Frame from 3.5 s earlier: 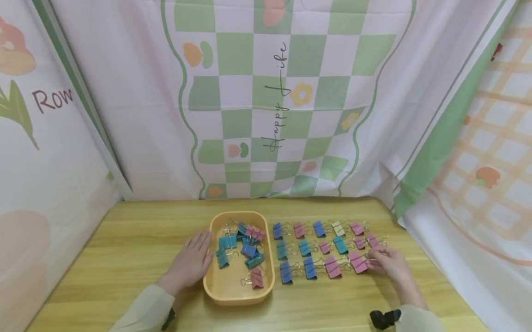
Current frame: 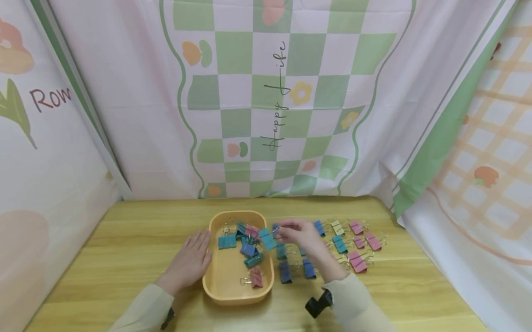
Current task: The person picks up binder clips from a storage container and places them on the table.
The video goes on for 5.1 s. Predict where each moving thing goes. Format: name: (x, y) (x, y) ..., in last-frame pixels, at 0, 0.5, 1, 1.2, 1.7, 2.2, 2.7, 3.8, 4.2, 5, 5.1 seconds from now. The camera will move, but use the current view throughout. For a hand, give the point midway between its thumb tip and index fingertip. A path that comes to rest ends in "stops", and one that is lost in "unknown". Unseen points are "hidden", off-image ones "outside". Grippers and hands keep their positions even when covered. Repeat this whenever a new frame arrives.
teal binder clip: (267, 240) (325, 224) (374, 240) (380, 250) (380, 261) stops
blue binder clip: (249, 250) (249, 250) (249, 250) (249, 250) (249, 250) (249, 250) (249, 250) (247, 250) (247, 251) (272, 257) (278, 262)
right hand: (290, 227) (350, 215) (400, 233) (403, 242) (403, 252) (404, 220) (331, 196) (257, 236) (257, 238) (291, 247) (297, 253)

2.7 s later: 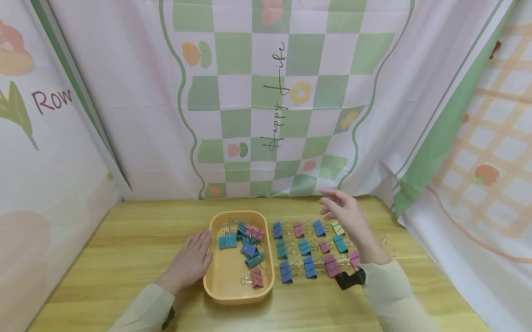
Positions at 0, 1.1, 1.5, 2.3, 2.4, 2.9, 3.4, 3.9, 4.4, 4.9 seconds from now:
blue binder clip: (249, 250) (247, 250) (247, 251) (273, 257) (278, 261) (289, 292) (290, 298) stops
right hand: (331, 196) (257, 236) (258, 238) (291, 247) (297, 253) (309, 283) (310, 289) (312, 256) (281, 245) (264, 249)

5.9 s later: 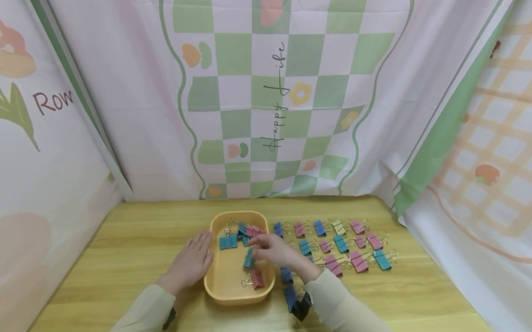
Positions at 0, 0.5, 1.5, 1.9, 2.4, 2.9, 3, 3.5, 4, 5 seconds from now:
teal binder clip: (249, 259) (257, 255) (315, 279) (316, 293) stops
right hand: (261, 248) (271, 241) (328, 260) (331, 275) (335, 275) (326, 250) (319, 244) (283, 225) (254, 223) (234, 228)

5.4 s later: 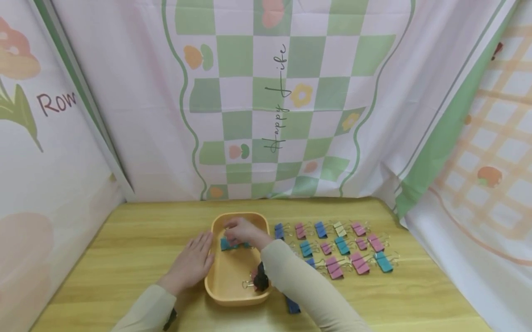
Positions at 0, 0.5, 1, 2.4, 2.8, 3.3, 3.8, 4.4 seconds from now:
teal binder clip: (229, 243) (224, 248) (231, 245) (312, 246) (334, 267) (344, 291) stops
right hand: (235, 230) (235, 231) (246, 227) (341, 237) (362, 258) (370, 281) (373, 276) (351, 235)

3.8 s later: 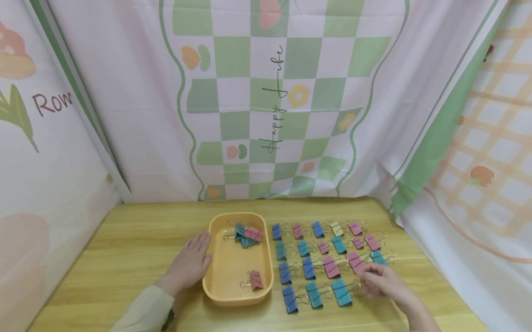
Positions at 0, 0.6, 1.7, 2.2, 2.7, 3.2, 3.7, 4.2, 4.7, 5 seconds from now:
pink binder clip: (253, 235) (253, 235) (253, 235) (251, 234) (252, 233) (257, 230) (262, 227) (277, 224) (303, 225) (318, 228)
right hand: (370, 275) (348, 234) (270, 215) (258, 227) (260, 229) (265, 224) (271, 223) (290, 218) (317, 219) (332, 225)

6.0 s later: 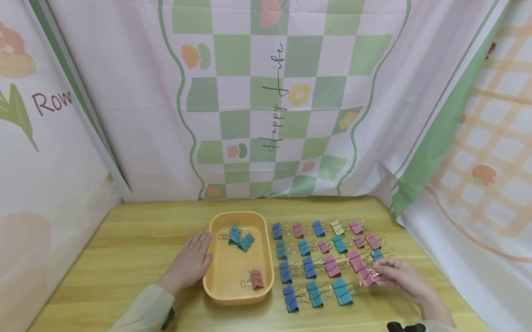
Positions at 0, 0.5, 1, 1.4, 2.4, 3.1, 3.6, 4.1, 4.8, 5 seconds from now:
pink binder clip: (366, 276) (367, 287) stops
pink binder clip: (256, 279) (256, 279) (256, 279) (256, 279) (256, 279) (256, 279) (256, 279) (258, 280) (259, 254) (273, 242)
right hand: (385, 269) (386, 283) (389, 278) (388, 254) (301, 210) (260, 258) (255, 271) (260, 274) (271, 243) (283, 234)

